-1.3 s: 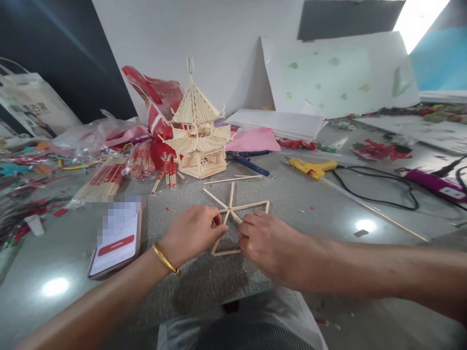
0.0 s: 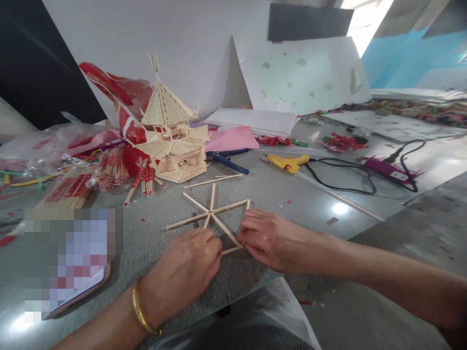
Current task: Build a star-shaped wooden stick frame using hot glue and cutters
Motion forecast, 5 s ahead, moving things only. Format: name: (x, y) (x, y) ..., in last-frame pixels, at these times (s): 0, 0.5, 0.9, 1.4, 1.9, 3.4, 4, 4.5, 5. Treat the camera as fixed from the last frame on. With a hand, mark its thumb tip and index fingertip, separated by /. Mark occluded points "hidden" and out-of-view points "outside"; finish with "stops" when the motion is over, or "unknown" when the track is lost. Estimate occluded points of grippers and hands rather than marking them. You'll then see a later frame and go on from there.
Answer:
short wooden stick: (227, 252) (216, 255) (204, 259) (204, 258) (204, 258) (226, 250) (213, 254) (217, 254) (217, 254)
left hand: (218, 251)/(217, 261) (209, 230)/(204, 236) (201, 236)/(199, 243) (200, 234)/(198, 244) (201, 235)/(198, 244) (219, 249)/(219, 260) (195, 248)/(201, 245) (191, 229)/(197, 225) (187, 220)/(191, 224)
right hand: (243, 245)/(248, 249) (235, 250)/(237, 252) (210, 264)/(215, 263) (213, 264)/(216, 262) (212, 261)/(215, 260) (253, 236)/(248, 248) (242, 252)/(242, 259) (259, 203)/(247, 205) (252, 205)/(244, 208)

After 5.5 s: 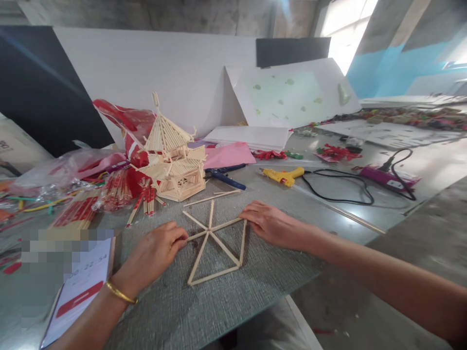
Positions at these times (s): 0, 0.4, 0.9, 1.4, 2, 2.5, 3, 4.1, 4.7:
short wooden stick: (215, 275) (215, 275) (224, 273) (230, 296) (216, 265) (188, 267) (176, 280) stops
left hand: (185, 240)/(189, 245) (202, 253)/(203, 255) (213, 273)/(214, 286) (216, 288)/(218, 301) (208, 268)/(207, 278) (179, 267)/(176, 276) (184, 242)/(186, 242) (184, 240)/(185, 248) (188, 240)/(188, 239)
right hand: (251, 223)/(239, 223) (260, 224)/(246, 223) (259, 234)/(247, 237) (258, 231)/(245, 229) (261, 231)/(245, 228) (258, 223)/(249, 222) (249, 220)/(247, 219) (249, 259)/(248, 265) (259, 215)/(249, 213)

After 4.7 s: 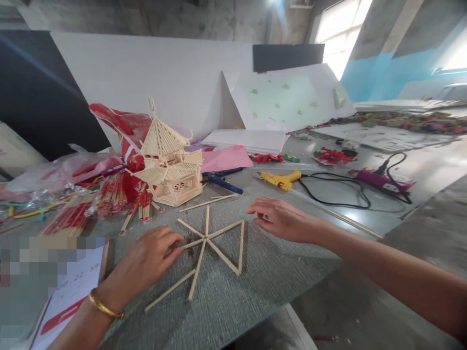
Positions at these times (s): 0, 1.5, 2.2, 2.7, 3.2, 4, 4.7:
short wooden stick: (170, 290) (183, 265) (223, 260) (208, 245) (189, 261) (229, 268) (227, 276)
left hand: (183, 247)/(184, 246) (188, 258)/(181, 269) (216, 267)/(220, 277) (203, 255)/(202, 264) (181, 269)/(181, 277) (221, 271)/(223, 281) (220, 275)/(217, 291)
right hand: (256, 220)/(246, 218) (248, 238)/(239, 241) (264, 234)/(253, 236) (266, 228)/(259, 229) (255, 223)/(246, 223) (242, 257)/(241, 263) (247, 262)/(244, 270)

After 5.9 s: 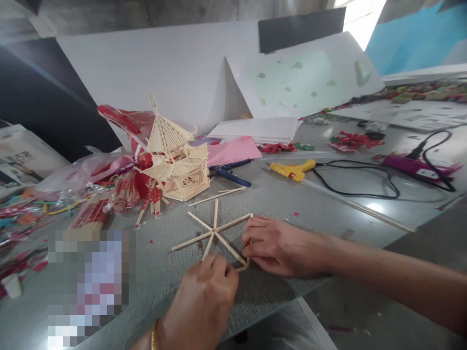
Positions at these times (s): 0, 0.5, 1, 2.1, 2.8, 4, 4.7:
short wooden stick: (239, 269) (222, 275) (207, 279) (223, 275) (223, 275) (236, 285) (242, 279)
left hand: (219, 283)/(231, 291) (187, 270)/(203, 262) (194, 278)/(210, 276) (184, 253)/(193, 242) (186, 233)/(194, 227) (192, 246)/(189, 254) (191, 259)/(188, 271)
right hand: (255, 257)/(250, 264) (257, 256)/(248, 259) (216, 286)/(219, 281) (267, 235)/(258, 236) (256, 239)/(251, 246) (262, 230)/(255, 239) (255, 225)/(245, 230)

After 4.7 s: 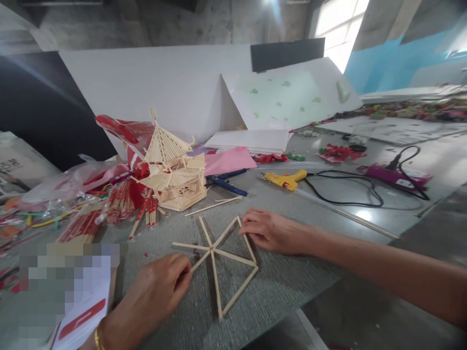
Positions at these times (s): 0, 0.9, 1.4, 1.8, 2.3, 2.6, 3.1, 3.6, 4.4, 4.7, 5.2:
short wooden stick: (240, 292) (230, 304) (231, 305) (231, 306) (240, 292) (240, 292) (249, 279) (244, 277) (236, 291) stops
left hand: (187, 273)/(185, 285) (216, 293)/(219, 281) (218, 294)/(217, 284) (217, 294)/(216, 286) (218, 322)/(225, 300) (225, 328)/(225, 303) (241, 286)/(241, 292) (235, 284)/(235, 296) (213, 315)/(221, 304) (213, 312)/(221, 308) (213, 309)/(221, 304)
right hand: (252, 235)/(242, 240) (243, 310)/(239, 309) (242, 310)/(242, 312) (241, 307)/(241, 311) (282, 260)/(270, 257) (265, 257)/(251, 259) (252, 262)/(248, 267) (253, 262)/(251, 270) (256, 270)/(253, 270) stops

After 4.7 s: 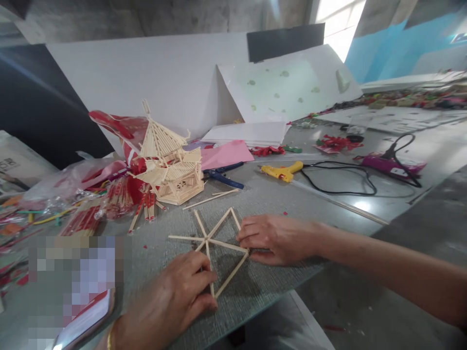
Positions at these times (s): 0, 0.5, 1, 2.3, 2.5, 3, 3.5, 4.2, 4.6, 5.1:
star-shaped wooden stick frame: (207, 240) (206, 239) (206, 239) (206, 238) (206, 237) (207, 239) (206, 238) (210, 245) (217, 244) (217, 244)
short wooden stick: (232, 276) (231, 275) (232, 274) (221, 289) (220, 289) (229, 279) (232, 273) (247, 270) (258, 254) (258, 254)
left hand: (210, 296)/(218, 292) (210, 293)/(218, 289) (210, 296)/(217, 284) (213, 291)/(218, 287) (212, 288)/(216, 292) (207, 297)/(217, 277) (183, 235)/(198, 232) (190, 250)/(191, 259) (198, 257)/(203, 265) (198, 260)/(201, 262)
right hand: (251, 255)/(247, 257) (251, 254)/(248, 258) (256, 248)/(244, 242) (229, 287)/(235, 286) (228, 292)/(236, 292) (253, 270)/(243, 266) (249, 244)/(243, 247) (261, 223)/(252, 225) (265, 219)/(257, 221) (268, 251)/(257, 249)

